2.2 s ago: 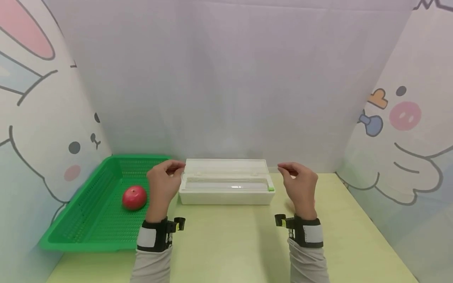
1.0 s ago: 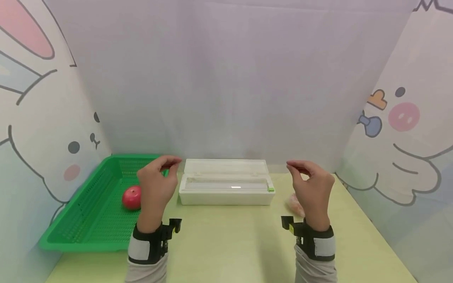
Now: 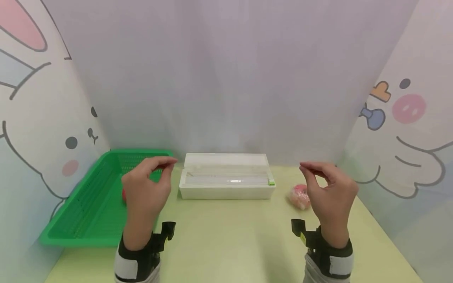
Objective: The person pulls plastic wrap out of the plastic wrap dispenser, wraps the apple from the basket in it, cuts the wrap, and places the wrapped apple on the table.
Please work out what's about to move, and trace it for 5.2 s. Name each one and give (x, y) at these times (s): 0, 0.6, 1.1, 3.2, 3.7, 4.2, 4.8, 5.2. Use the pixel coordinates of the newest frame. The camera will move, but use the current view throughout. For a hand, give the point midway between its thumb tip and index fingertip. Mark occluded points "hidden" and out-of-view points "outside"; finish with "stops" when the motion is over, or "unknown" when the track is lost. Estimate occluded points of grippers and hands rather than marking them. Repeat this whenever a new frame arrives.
red apple: (125, 196) (125, 196) (125, 196) (125, 196) (125, 196) (125, 196) (125, 196) (139, 194)
clear plastic wrap sheet: (234, 170) (241, 187) (239, 200) (230, 240) (231, 240) (235, 245) stops
left hand: (177, 161) (173, 186) (172, 208) unknown
right hand: (305, 164) (310, 184) (313, 206) outside outside (281, 182) (271, 174) (273, 177)

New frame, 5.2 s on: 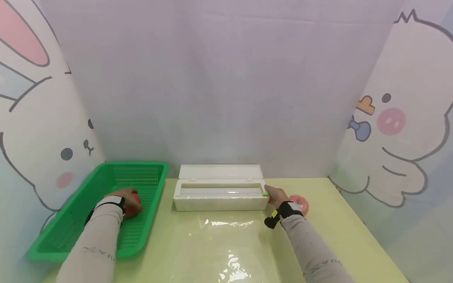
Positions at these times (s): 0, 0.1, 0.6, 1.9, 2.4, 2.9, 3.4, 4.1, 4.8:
red apple: (132, 204) (133, 204) (128, 187) (227, 265) (226, 273) (220, 272) (217, 271) stops
left hand: (142, 201) (142, 202) (138, 189) (231, 269) (232, 275) (229, 268) (206, 266) outside outside
right hand: (267, 188) (267, 188) (269, 187) (268, 187) (268, 188) (270, 188) (269, 176) (220, 264) (220, 277)

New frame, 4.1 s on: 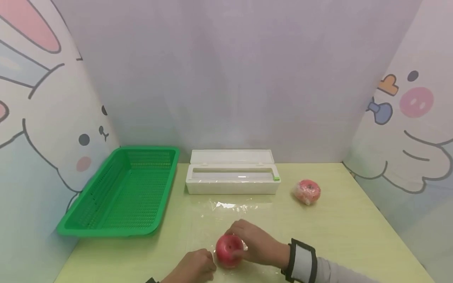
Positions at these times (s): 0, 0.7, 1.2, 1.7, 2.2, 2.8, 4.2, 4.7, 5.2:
red apple: (229, 250) (228, 248) (227, 243) (225, 241) (225, 236) (228, 229) (229, 222) (230, 216) (230, 209)
clear plastic wrap sheet: (232, 229) (231, 227) (233, 221) (231, 217) (230, 215) (230, 217) (233, 212) (233, 208) (234, 206)
left hand: (215, 273) (220, 266) (221, 261) (219, 254) (217, 237) (233, 239) (234, 221) (234, 215) (234, 209)
right hand: (232, 243) (232, 255) (229, 250) (227, 243) (229, 236) (231, 227) (232, 224) (233, 217) (232, 210)

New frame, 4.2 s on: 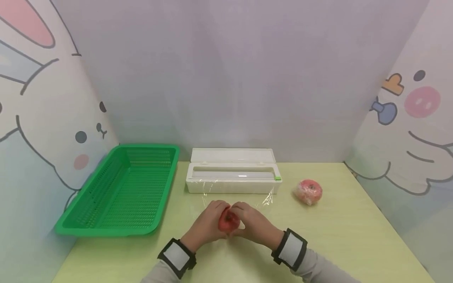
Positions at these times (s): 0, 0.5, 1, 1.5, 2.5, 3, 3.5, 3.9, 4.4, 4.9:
red apple: (229, 221) (230, 215) (230, 207) (229, 206) (232, 212) (236, 217) stops
clear plastic wrap sheet: (231, 210) (231, 206) (232, 203) (233, 202) (242, 206) (261, 217) stops
left hand: (233, 220) (234, 215) (234, 209) (234, 207) (233, 213) (226, 197) (238, 180) (255, 180) (281, 176) (281, 178)
right hand: (231, 223) (233, 217) (232, 209) (231, 207) (233, 213) (251, 190) (275, 174) (275, 175) (276, 176) (276, 181)

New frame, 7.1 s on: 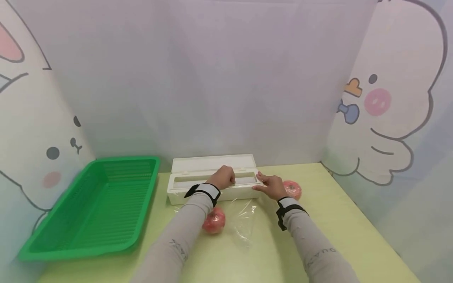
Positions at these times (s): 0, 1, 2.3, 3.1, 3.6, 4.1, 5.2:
clear plastic wrap sheet: (229, 219) (229, 219) (229, 219) (229, 219) (229, 219) (229, 219) (220, 224)
left hand: (233, 183) (217, 185) (195, 187) (183, 187) (176, 187) unknown

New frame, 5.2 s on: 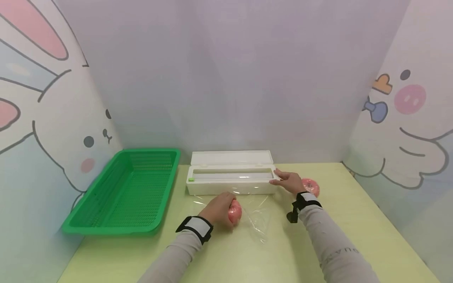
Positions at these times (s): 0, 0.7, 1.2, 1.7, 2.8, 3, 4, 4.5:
red apple: (233, 212) (234, 213) (232, 217) (229, 216) (233, 216) (235, 216) (236, 219) (234, 222)
clear plastic wrap sheet: (241, 212) (240, 213) (236, 219) (231, 218) (235, 217) (237, 218) (243, 221) (236, 223)
right hand: (275, 175) (251, 180) (233, 216) (230, 215) (235, 215) stops

